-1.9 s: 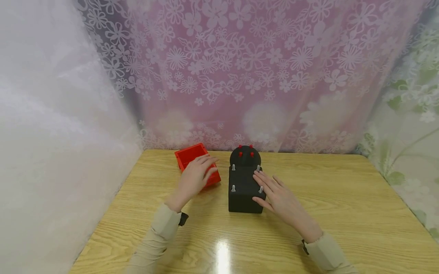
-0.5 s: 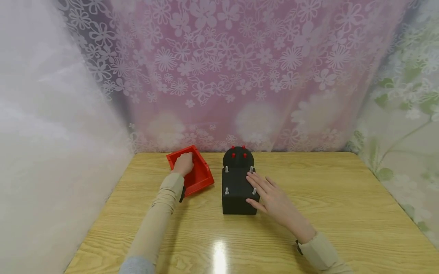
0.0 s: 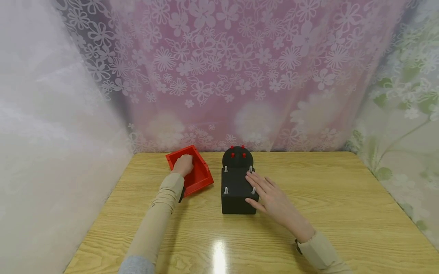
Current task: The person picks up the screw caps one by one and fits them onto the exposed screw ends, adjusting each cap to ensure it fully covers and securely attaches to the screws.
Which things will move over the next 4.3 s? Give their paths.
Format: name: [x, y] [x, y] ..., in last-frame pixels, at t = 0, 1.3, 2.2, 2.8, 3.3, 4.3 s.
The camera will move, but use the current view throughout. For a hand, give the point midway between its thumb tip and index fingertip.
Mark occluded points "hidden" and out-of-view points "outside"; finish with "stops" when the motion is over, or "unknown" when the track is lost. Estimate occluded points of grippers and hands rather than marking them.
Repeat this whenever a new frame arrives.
red screw cap: hidden hidden hidden [207, 166] [215, 164] [224, 165]
left hand: [197, 163] [200, 167] [201, 166] [211, 166] [220, 164] [229, 163]

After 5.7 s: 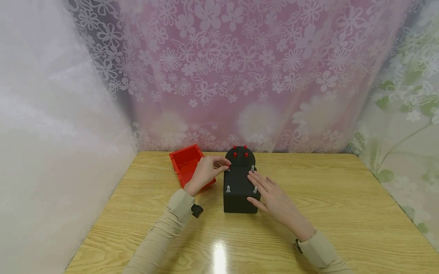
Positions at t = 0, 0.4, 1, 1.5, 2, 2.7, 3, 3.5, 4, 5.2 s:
left hand: [234, 166] [226, 157] [210, 147] [201, 154] [193, 160] [194, 164] [195, 167] [204, 169] [206, 168] [227, 157]

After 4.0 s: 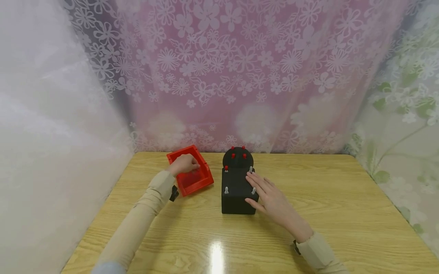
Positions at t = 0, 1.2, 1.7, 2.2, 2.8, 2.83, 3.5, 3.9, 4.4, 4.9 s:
red screw cap: hidden [220, 160] [232, 163] [244, 163] [250, 165] [250, 165] stops
left hand: [204, 169] [226, 158] [238, 159] [250, 160] [256, 162] [256, 163] [258, 165] [258, 165] [245, 154] [227, 147]

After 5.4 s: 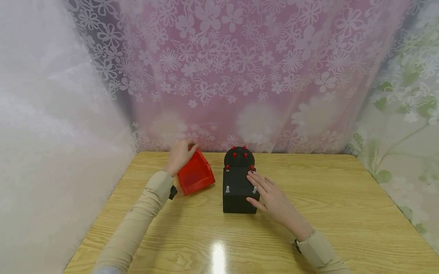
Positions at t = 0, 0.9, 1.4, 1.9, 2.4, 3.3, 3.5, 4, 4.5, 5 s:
left hand: [204, 147] [191, 160] [192, 163] [192, 163] [191, 163] [190, 164] [190, 163] [196, 166] [200, 166] [202, 162]

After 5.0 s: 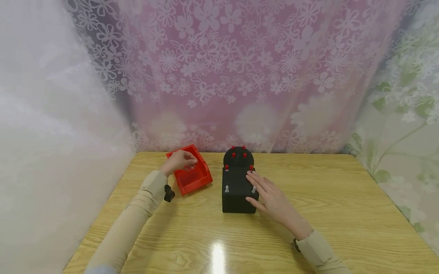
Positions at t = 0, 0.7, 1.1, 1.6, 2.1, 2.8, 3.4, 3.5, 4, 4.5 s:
red screw cap: hidden [204, 164] [210, 169] [218, 176] [223, 184] [226, 185] stops
left hand: [202, 162] [208, 162] [215, 168] [222, 175] [227, 182] [230, 181] [232, 184] [232, 185] [228, 178] [214, 168]

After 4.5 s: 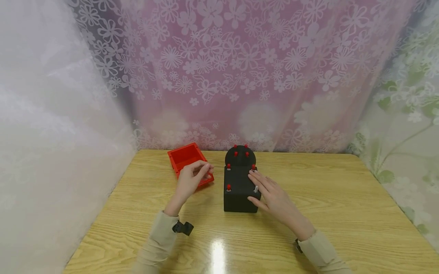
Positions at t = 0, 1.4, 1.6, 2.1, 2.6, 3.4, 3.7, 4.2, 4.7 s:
left hand: [217, 167] [187, 160] [187, 162] [189, 161] [196, 161] [203, 166] [206, 169] [209, 170] [216, 172]

